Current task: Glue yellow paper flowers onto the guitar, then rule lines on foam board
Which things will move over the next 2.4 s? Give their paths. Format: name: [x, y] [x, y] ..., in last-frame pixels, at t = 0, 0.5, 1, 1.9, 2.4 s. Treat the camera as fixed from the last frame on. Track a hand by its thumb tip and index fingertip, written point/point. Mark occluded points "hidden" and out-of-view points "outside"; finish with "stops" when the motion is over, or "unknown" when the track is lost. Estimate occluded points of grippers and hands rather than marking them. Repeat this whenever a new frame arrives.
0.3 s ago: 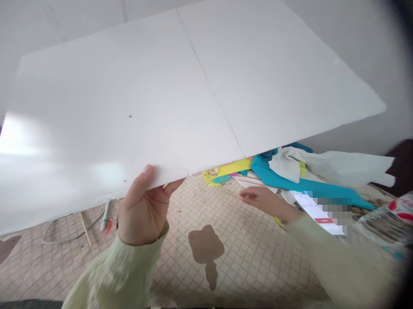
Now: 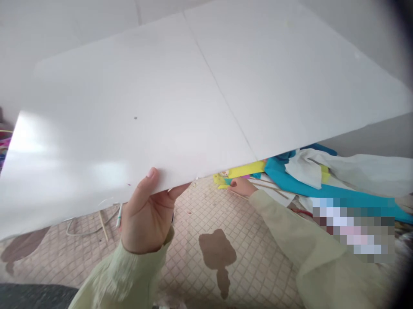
large white foam board: [190, 107] [178, 107] [183, 108] [182, 111] [169, 108]
left hand: [155, 169]/[159, 166] [147, 163]/[155, 161] [155, 165]/[159, 161] [153, 167]/[155, 162] [140, 165]/[141, 160]
right hand: [227, 189]/[231, 189] [211, 184]/[213, 183] [216, 177]/[218, 176] unknown

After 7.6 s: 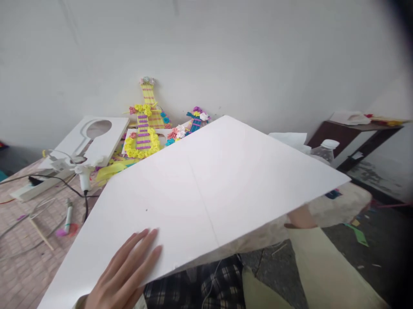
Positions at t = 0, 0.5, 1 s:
large white foam board: [184, 202] [183, 213] [182, 215]
left hand: [147, 280]/[163, 252] [169, 299]/[178, 261] [165, 303]/[178, 266]

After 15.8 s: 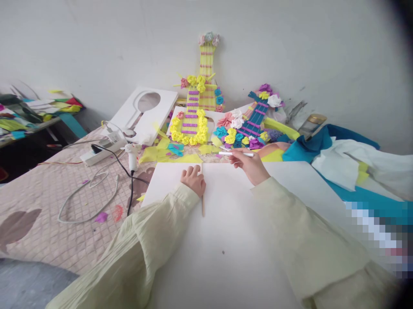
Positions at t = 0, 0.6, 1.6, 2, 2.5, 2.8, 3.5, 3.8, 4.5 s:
white pen: [236, 154] [262, 144] [302, 150] [298, 157] [280, 161] [270, 158] [251, 160] [225, 163] [233, 156]
left hand: [202, 180]/[202, 182] [204, 181]/[204, 182] [201, 193]/[205, 175] stops
right hand: [233, 152]/[232, 153] [259, 141]/[257, 142] [299, 147]/[296, 148] [292, 154]/[291, 153] [275, 158]/[273, 157] [267, 156]/[265, 153] [252, 158]/[249, 158] [225, 161]/[225, 162] [233, 152]/[232, 155]

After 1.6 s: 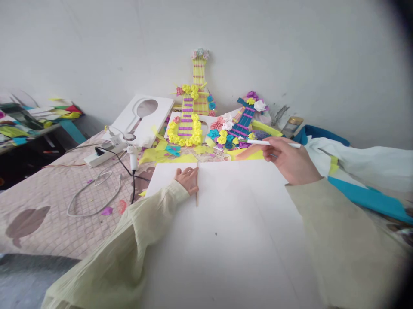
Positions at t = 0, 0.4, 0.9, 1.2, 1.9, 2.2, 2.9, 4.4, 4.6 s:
white pen: [271, 143] [268, 149] [257, 154] [250, 152] [237, 155] [217, 159] [223, 153] [214, 162] [214, 162]
right hand: [268, 141]/[267, 142] [264, 147]/[264, 147] [253, 151]/[252, 151] [247, 150]/[246, 148] [238, 153]/[236, 154] [217, 158]/[217, 160] [222, 150]/[222, 152] [216, 163]/[213, 162] [216, 163]/[213, 162]

